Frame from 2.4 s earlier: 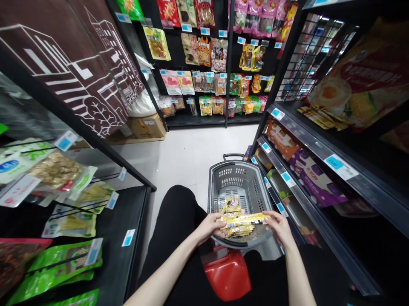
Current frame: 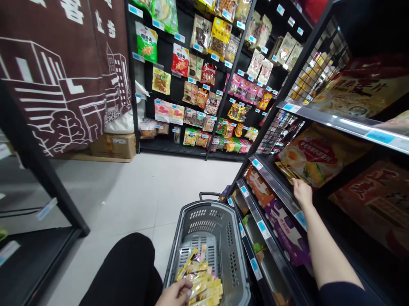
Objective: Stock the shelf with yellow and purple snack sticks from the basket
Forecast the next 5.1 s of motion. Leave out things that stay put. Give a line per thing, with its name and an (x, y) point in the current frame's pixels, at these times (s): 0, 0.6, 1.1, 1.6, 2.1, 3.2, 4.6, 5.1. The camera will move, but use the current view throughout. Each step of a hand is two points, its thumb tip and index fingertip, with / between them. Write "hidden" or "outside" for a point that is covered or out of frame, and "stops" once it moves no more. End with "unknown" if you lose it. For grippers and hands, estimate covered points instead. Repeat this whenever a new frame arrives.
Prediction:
yellow snack stick: (288, 174) (217, 276) (212, 292) (219, 287) (219, 286) (216, 285) hidden hidden
left hand: (193, 294)/(195, 291) (191, 285)/(199, 269) (201, 291)/(200, 285) (201, 300)/(205, 283) (199, 282)/(200, 291) (199, 291)/(200, 282) unknown
right hand: (295, 179)/(293, 181) (244, 267)/(243, 263) (226, 284)/(228, 280) (243, 286)/(239, 285) (240, 283)/(237, 290) (240, 288)/(238, 282) (292, 185)/(290, 180) (295, 185)/(291, 183)

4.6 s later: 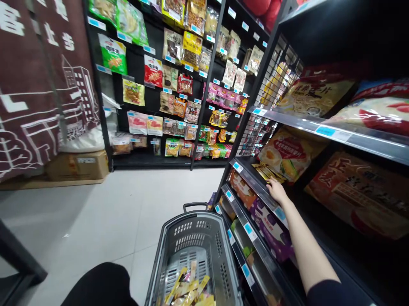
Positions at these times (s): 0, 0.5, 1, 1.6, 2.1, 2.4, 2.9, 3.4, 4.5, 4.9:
yellow snack stick: hidden (265, 173) (253, 215) outside outside outside (200, 299) (202, 302) (204, 305) (205, 298)
right hand: (270, 183)/(267, 180) (272, 183)/(269, 182) (280, 220)/(272, 212) (213, 299)/outside outside outside (234, 302)/(227, 290) (226, 290)/outside (231, 288)/(226, 286) (228, 293)/(226, 286)

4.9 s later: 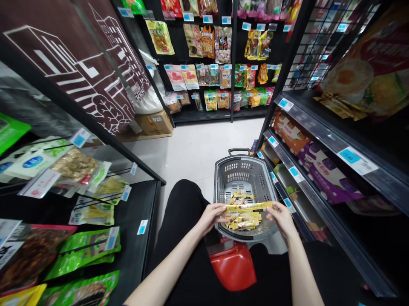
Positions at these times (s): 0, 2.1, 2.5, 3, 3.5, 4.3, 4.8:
yellow snack stick: hidden (328, 117) (241, 206) (236, 211) (237, 213) (236, 232) (241, 221)
right hand: (267, 208)/(265, 204) (342, 122)/(344, 120) (267, 205)/(267, 204) (250, 215)/(252, 212) (250, 215)/(252, 214) (245, 227)/(246, 220) (264, 216)/(260, 213)

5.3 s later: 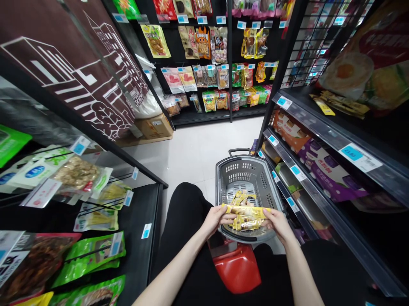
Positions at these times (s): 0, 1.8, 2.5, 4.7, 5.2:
yellow snack stick: (323, 105) (317, 104) (240, 215) hidden hidden
left hand: (229, 207)/(233, 208) (234, 214)/(238, 220) (227, 215)/(225, 203) unknown
right hand: (262, 210)/(259, 212) (337, 129)/(331, 121) (254, 218)/(257, 206) (312, 177)/(303, 178) unknown

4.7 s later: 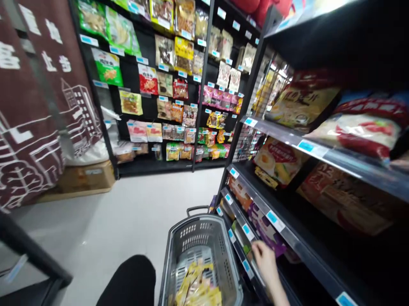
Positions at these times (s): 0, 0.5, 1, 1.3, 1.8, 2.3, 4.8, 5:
yellow snack stick: hidden hidden (251, 218) (235, 267) (228, 297) outside hidden hidden
yellow snack stick: hidden hidden hidden hidden hidden hidden (258, 207) (258, 242)

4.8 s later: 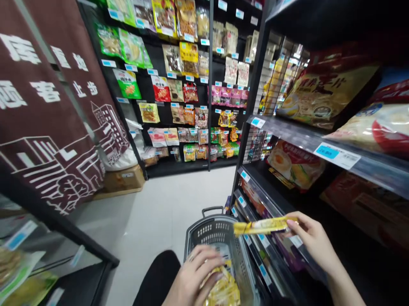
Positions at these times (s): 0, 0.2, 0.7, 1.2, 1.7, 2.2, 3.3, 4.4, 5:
yellow snack stick: (265, 225) (262, 274) (265, 288) (254, 305) outside outside outside (221, 293) hidden
right hand: (287, 221)/(282, 220) (280, 266)/(273, 260) (267, 295)/(265, 275) (259, 294)/(258, 294) outside outside outside outside (292, 199)/(292, 197)

